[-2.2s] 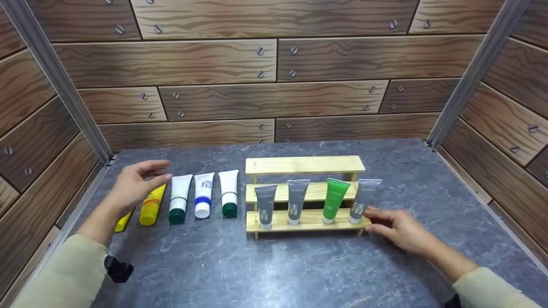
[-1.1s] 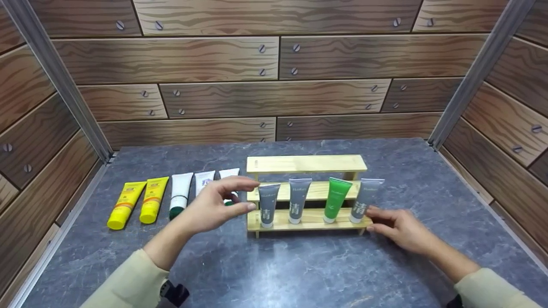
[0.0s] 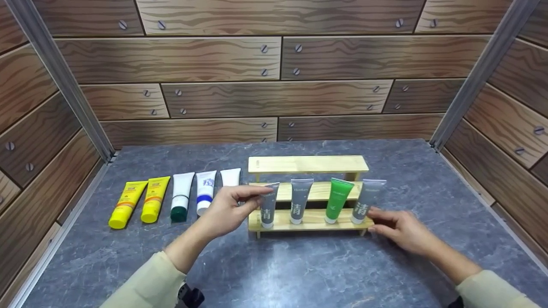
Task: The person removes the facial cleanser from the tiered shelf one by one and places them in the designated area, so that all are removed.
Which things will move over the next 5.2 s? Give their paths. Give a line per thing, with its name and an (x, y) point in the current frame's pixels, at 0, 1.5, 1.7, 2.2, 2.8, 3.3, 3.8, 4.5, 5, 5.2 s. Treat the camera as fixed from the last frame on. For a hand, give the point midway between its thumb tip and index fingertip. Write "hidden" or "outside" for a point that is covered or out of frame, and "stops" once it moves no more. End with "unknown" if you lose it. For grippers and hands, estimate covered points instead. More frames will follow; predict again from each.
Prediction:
grey cleanser tube with white cap: (268, 205) (227, 215) (222, 220) (221, 236) (226, 248) (227, 250) (228, 251) (225, 256) (232, 255) (232, 255)
left hand: (277, 199) (238, 200) (232, 204) (232, 219) (238, 229) (239, 232) (242, 233) (238, 239) (245, 238) (244, 238)

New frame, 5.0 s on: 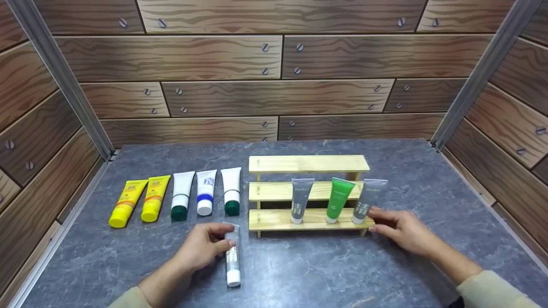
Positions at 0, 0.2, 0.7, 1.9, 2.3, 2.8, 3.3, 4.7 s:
left hand: (245, 237) (244, 237) (240, 238) (236, 238) (243, 220) (283, 202) (306, 196) (317, 208)

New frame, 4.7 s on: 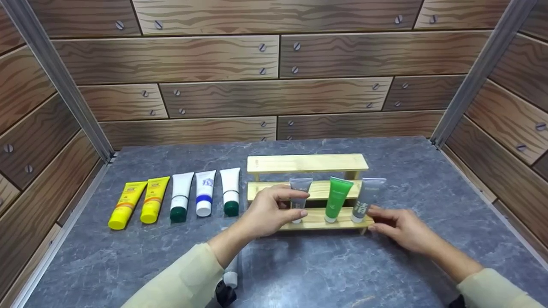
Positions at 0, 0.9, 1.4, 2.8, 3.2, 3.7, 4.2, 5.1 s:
grey cleanser tube with white cap: (299, 200) (285, 207) (248, 206) (195, 229) (193, 239) (195, 247) (195, 248) (201, 256)
left hand: (316, 207) (298, 205) (262, 201) (208, 215) (206, 223) (209, 231) (210, 232) (217, 239)

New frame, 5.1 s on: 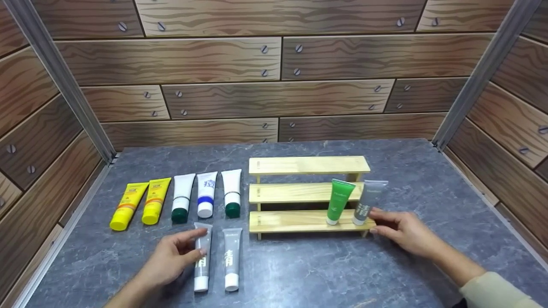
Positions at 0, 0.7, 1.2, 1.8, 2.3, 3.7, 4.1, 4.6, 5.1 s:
left hand: (218, 241) (220, 243) (218, 243) (215, 246) (214, 247) (229, 216) (276, 196) (331, 188) (347, 197)

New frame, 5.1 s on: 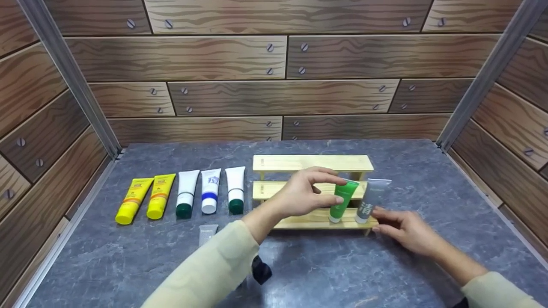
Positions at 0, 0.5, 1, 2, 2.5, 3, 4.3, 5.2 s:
green cleanser tube with white cap: (342, 199) (341, 200) (340, 200) (289, 195) (240, 192) (209, 197) (175, 224) (174, 244)
left hand: (350, 195) (356, 201) (354, 201) (302, 188) (254, 186) (223, 187) (191, 209) (190, 227)

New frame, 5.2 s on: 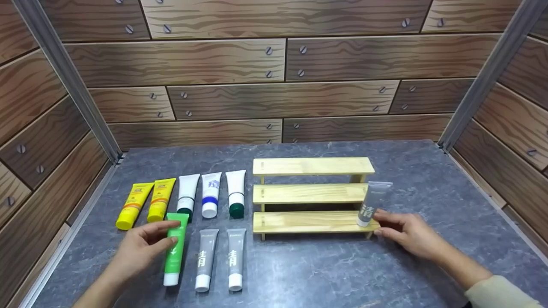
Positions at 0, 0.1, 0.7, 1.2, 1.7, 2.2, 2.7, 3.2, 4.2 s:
green cleanser tube with white cap: (175, 249) (176, 250) (177, 256) (178, 259) (179, 260) (180, 260) (179, 260) stops
left hand: (190, 232) (192, 233) (194, 238) (196, 242) (198, 242) (198, 242) (196, 243) (192, 244) (205, 213)

